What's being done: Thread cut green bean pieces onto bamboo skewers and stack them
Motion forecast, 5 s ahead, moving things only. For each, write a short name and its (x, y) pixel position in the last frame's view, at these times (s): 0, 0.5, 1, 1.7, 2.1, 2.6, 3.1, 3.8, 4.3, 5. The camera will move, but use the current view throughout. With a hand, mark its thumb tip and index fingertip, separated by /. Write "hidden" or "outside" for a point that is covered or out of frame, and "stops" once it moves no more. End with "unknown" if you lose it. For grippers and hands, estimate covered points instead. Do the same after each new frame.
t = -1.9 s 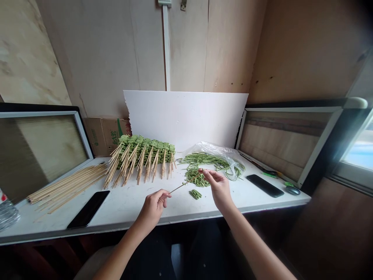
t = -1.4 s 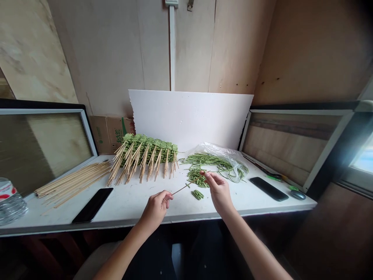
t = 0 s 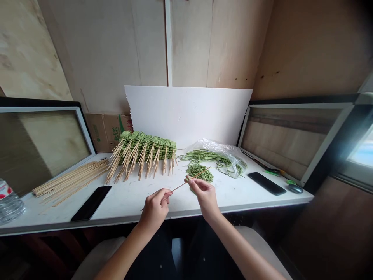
bamboo skewer with green bean pieces: (174, 189) (170, 183) (169, 185) stops
cut green bean piece: (188, 179) (181, 174) (181, 175) (181, 176) (185, 179) stops
cut green bean piece: hidden hidden (196, 189) (203, 175) (205, 167) (205, 167) (205, 167) (205, 167) (205, 167) (200, 171)
right hand: (190, 180)/(188, 181) (197, 175)/(194, 176) (196, 189)/(196, 192) (203, 172)/(200, 172) (208, 168)/(206, 166) (208, 168)/(205, 167) (207, 168)/(205, 166) (206, 169)/(205, 165) (207, 167)/(206, 168) (200, 172)/(198, 173)

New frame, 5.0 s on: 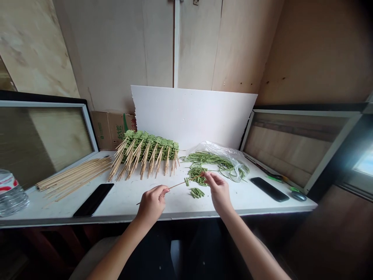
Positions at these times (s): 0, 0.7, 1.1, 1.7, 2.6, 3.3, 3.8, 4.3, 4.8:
cut green bean piece: (204, 173) (191, 181) (190, 181) (184, 176) (189, 179) (188, 181) (188, 181) (188, 182) hidden
cut green bean piece: hidden hidden hidden (194, 193) (208, 168) (207, 170) (205, 172) (200, 175) (193, 181)
right hand: (203, 174)/(201, 175) (192, 182)/(192, 182) (193, 181)/(190, 182) (194, 195)/(194, 197) (211, 170)/(205, 171) (210, 171)/(207, 172) (207, 172)/(205, 173) (204, 174)/(202, 175) (195, 181)/(193, 182)

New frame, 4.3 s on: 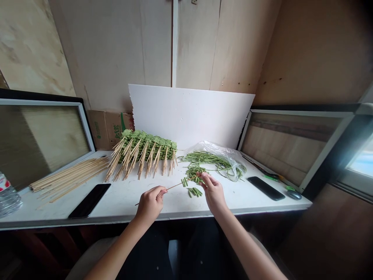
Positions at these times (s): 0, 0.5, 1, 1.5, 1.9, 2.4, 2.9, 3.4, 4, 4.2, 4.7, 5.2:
cut green bean piece: (199, 175) (191, 181) (184, 172) (183, 172) hidden hidden hidden hidden hidden hidden hidden hidden
cut green bean piece: hidden hidden hidden (190, 189) (202, 175) (208, 170) (205, 170) (202, 173) (197, 176) (197, 175) (191, 181) (182, 171)
right hand: (203, 174)/(200, 174) (194, 180)/(191, 181) (192, 182)/(191, 187) (190, 188)/(191, 191) (204, 174)/(201, 173) (210, 171)/(209, 168) (209, 171)/(206, 170) (207, 172)/(205, 172) (203, 173)/(201, 173) (202, 175)/(199, 175) (193, 181)/(192, 181) (194, 186)/(194, 188)

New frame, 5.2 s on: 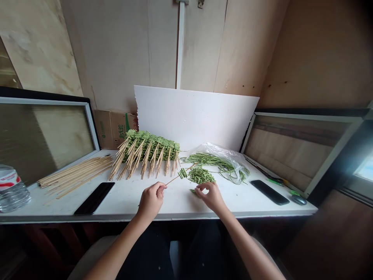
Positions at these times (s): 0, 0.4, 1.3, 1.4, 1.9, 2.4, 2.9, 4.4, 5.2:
bamboo skewer with green bean pieces: (171, 181) (172, 182) (175, 187) (175, 187) (175, 188) (174, 186) (175, 189) (175, 187) (170, 181)
cut green bean piece: hidden (197, 192) (209, 172) (210, 172) (208, 174) (209, 172) (205, 175) (196, 179) (186, 171)
right hand: (196, 187)/(197, 189) (199, 192)/(198, 194) (212, 173)/(208, 173) (212, 173)/(208, 173) (211, 174)/(209, 175) (212, 172)/(209, 173) (210, 174)/(208, 176) (200, 180)/(200, 184) (198, 191)/(199, 191)

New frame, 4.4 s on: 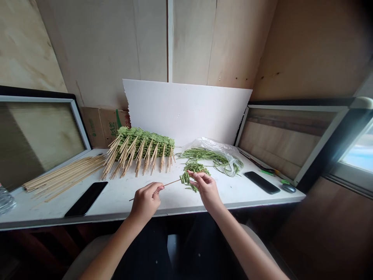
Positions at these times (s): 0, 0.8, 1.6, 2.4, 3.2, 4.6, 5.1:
cut green bean piece: (189, 174) (180, 167) hidden hidden hidden hidden hidden
cut green bean piece: hidden (192, 186) (200, 172) (200, 169) (193, 172) hidden hidden
cut green bean piece: hidden hidden hidden hidden hidden (199, 174) (202, 165)
right hand: (194, 175)/(194, 179) (193, 186)/(195, 186) (202, 170)/(199, 170) (204, 168)/(201, 169) (199, 171)/(196, 171) (198, 175)/(197, 173) (205, 167)/(201, 169)

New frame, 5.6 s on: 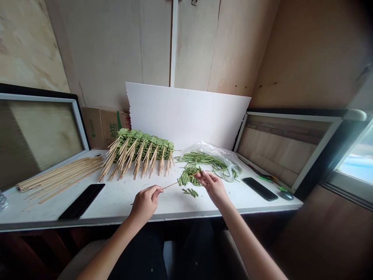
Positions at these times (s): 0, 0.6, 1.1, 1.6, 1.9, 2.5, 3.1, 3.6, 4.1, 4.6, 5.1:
cut green bean piece: (200, 170) (200, 171) (200, 171) (200, 173) (200, 176) (199, 176) (191, 181) hidden hidden hidden hidden
cut green bean piece: hidden hidden hidden hidden hidden hidden hidden hidden (196, 192) (201, 173) (201, 175)
right hand: (204, 172)/(199, 173) (204, 172)/(200, 173) (202, 172)/(199, 174) (203, 174)/(200, 174) (202, 174)/(199, 175) (202, 174)/(200, 174) (194, 178)/(192, 180) (194, 182)/(193, 184) (196, 191)/(197, 193) (206, 173)/(202, 174) (205, 174)/(201, 174)

